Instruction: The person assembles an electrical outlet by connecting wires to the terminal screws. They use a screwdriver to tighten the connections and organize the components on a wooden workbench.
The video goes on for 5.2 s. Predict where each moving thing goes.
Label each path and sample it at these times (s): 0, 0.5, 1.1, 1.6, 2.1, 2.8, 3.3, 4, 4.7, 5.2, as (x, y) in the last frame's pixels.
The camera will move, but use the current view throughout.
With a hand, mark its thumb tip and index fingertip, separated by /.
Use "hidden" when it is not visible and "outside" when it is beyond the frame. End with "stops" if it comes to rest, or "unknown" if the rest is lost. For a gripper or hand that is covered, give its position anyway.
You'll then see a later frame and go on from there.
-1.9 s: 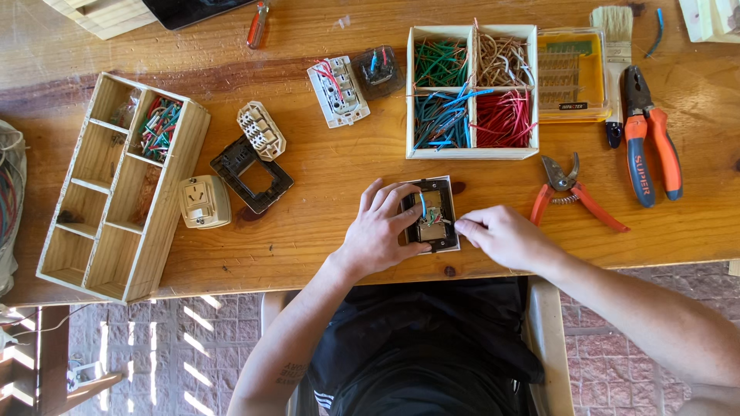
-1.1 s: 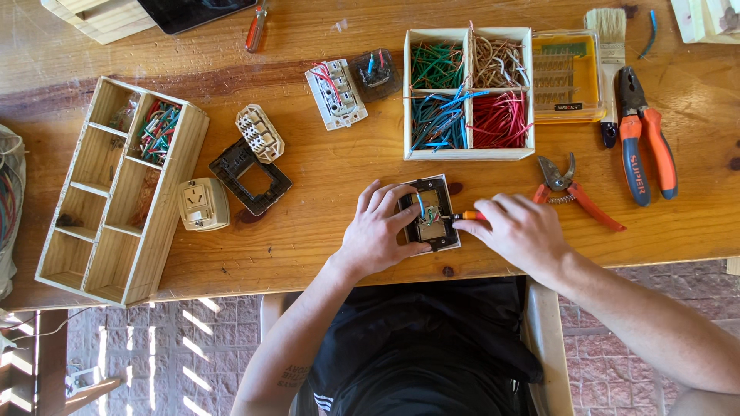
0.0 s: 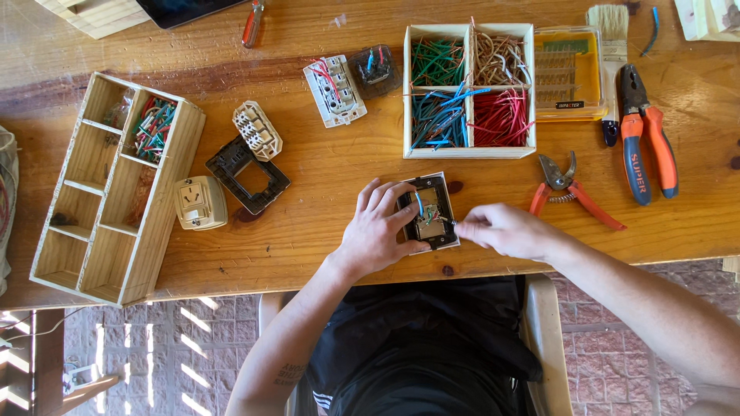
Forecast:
black outlet with white rim and wires: (428, 213) (427, 213) (427, 212) (423, 219) (415, 215) (289, 110) stops
orange insulated screwdriver: (461, 225) (464, 223) (476, 230) (475, 237) (495, 229) (456, 218) (453, 217) (471, 199) (459, 180) (448, 181)
beige triple socket block: (257, 129) (257, 129) (257, 129) (257, 129) (257, 129) (252, 130) (249, 131) (408, 198) (417, 201) (414, 202)
left hand: (428, 249)/(423, 205) (426, 250)/(423, 204) (428, 248)/(423, 204) (423, 253)/(420, 211) (415, 250)/(410, 206) (298, 141)/(273, 91) (271, 155)/(235, 91) (412, 238)/(418, 170) (423, 244)/(411, 177) (416, 241)/(415, 179)
right hand: (458, 226)/(467, 238) (460, 228)/(464, 222) (457, 214)/(464, 245) (456, 221)/(469, 252) (477, 214)/(484, 248) (442, 211)/(451, 235) (439, 214)/(448, 235) (459, 207)/(455, 187) (452, 183)/(459, 158) (436, 183)/(444, 163)

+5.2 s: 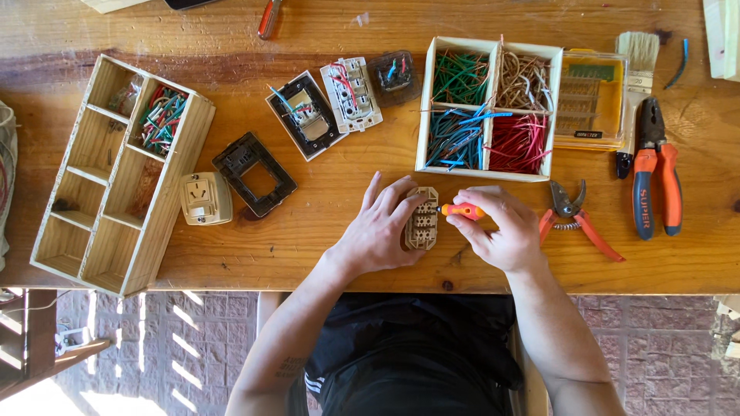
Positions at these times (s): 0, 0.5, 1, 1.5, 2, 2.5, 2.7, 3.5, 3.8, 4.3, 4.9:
orange insulated screwdriver: (461, 210) (455, 207) (459, 203) (466, 208) (462, 213) (459, 205) (454, 207) (456, 210) (469, 217) (454, 225) (453, 231)
right hand: (449, 211)/(459, 192) (450, 209)/(452, 191) (468, 214)/(463, 205) (467, 214)/(470, 211) (461, 217)/(469, 218) (470, 212)/(465, 210) (466, 215)/(463, 210) (461, 222)/(467, 218) (476, 223)/(481, 230) (466, 232)/(465, 236) (461, 247)/(461, 245)

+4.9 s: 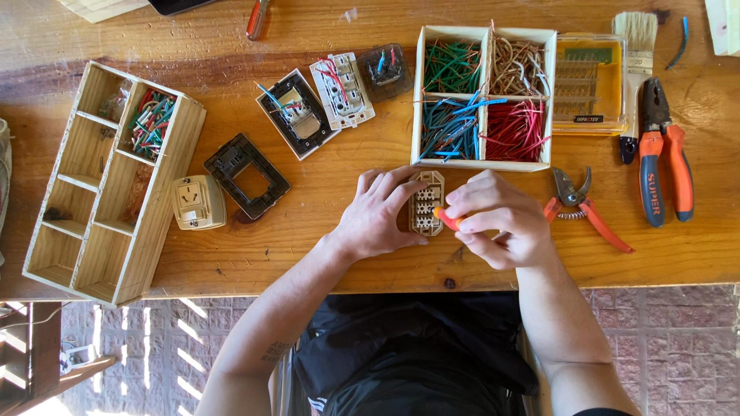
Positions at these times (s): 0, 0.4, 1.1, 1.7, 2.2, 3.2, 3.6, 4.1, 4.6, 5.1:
orange insulated screwdriver: (447, 218) (449, 219) (447, 228) (442, 234) (440, 226) (447, 221) (440, 223) (439, 224) (435, 227) (493, 211)
left hand: (422, 245)/(425, 182) (422, 246)/(424, 184) (425, 247)/(423, 184) (425, 246)/(424, 182) (425, 247)/(422, 181) (427, 247)/(423, 179) (427, 246)/(423, 177) (428, 246)/(422, 179) (426, 239)/(424, 182) (425, 228)/(421, 174)
right hand: (457, 235)/(457, 233) (457, 226)/(456, 230) (448, 233)/(456, 237) (445, 247)/(448, 244) (454, 238)/(444, 234) (453, 231)/(455, 231) (446, 233)/(447, 230) (450, 236)/(447, 236) (443, 235)/(436, 231) (513, 224)/(520, 216)

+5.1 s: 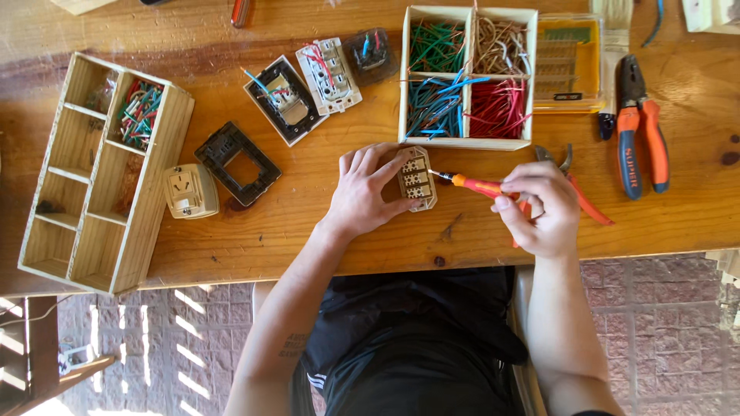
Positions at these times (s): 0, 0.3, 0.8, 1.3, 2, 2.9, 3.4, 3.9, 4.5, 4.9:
orange insulated screwdriver: (480, 187) (473, 188) (446, 198) stops
short white wire: hidden hidden hidden hidden (510, 13) (510, 17) (526, 27) (529, 33) (517, 37) (517, 31)
left hand: (415, 208)/(409, 155) (411, 206)/(404, 151) (410, 205)/(405, 156) (422, 195)/(409, 152) stops
right hand: (498, 198)/(504, 190) (478, 205)/(480, 196) (493, 142)/(494, 139) (486, 33)/(488, 35) (506, 21)/(506, 31) (510, 22)/(511, 27) (522, 30)/(525, 35) (524, 29)/(529, 35) (517, 25)/(518, 27) (483, 36)/(500, 38)

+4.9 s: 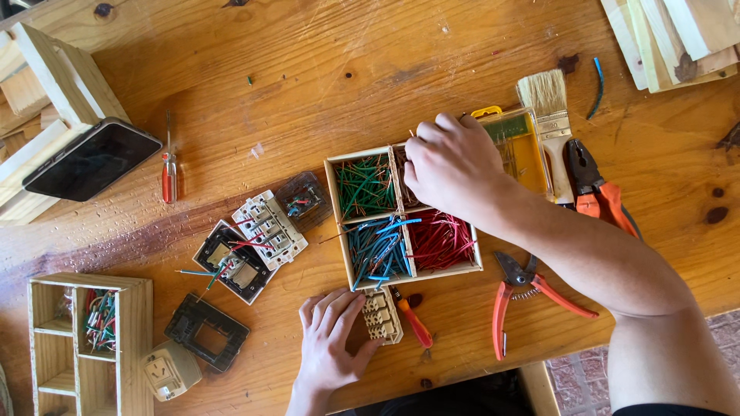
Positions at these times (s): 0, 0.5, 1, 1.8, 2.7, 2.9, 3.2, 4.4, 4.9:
short brown wire: hidden hidden hidden hidden hidden hidden hidden (398, 183) (398, 296)
left hand: (384, 337)/(362, 298) (383, 338)/(363, 298) (388, 345)/(361, 301) (382, 338)/(360, 299) (383, 335)/(362, 300) (383, 335)/(362, 299) (383, 334)/(362, 299) (382, 335)/(361, 300) (342, 347)/(338, 318)
right hand: (405, 164)/(424, 158) (406, 151)/(408, 144) (408, 193)/(403, 187) (442, 151)/(445, 139) (431, 162)/(434, 167) (424, 171)/(435, 175) (435, 181)/(430, 181) (406, 199)/(403, 194) (401, 291)/(395, 282)

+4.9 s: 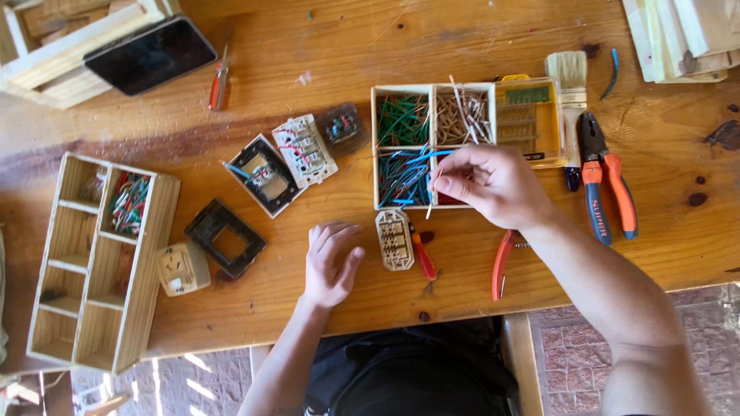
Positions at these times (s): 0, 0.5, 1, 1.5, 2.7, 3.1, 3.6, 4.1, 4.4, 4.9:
short brown wire: (434, 191) (398, 247) (380, 280) (381, 290) (395, 295) (399, 293) (403, 294) (403, 293) (408, 293) (416, 297)
left hand: (363, 253)/(362, 228) (392, 270)/(387, 269) (382, 287)/(384, 271) (380, 298)/(387, 284) (390, 287)/(394, 288) (389, 283)/(394, 283) (389, 281)/(393, 281) (387, 278)/(392, 279) (386, 277)/(391, 278) (363, 263)/(362, 254)
right hand: (438, 186)/(433, 178) (396, 245)/(392, 233) (389, 294)/(381, 283) (396, 303)/(388, 296) (403, 297)/(394, 304) (406, 296)/(401, 302) (405, 297)/(407, 298) (407, 294)/(405, 304) (405, 301)/(414, 304) (411, 295)/(422, 301)

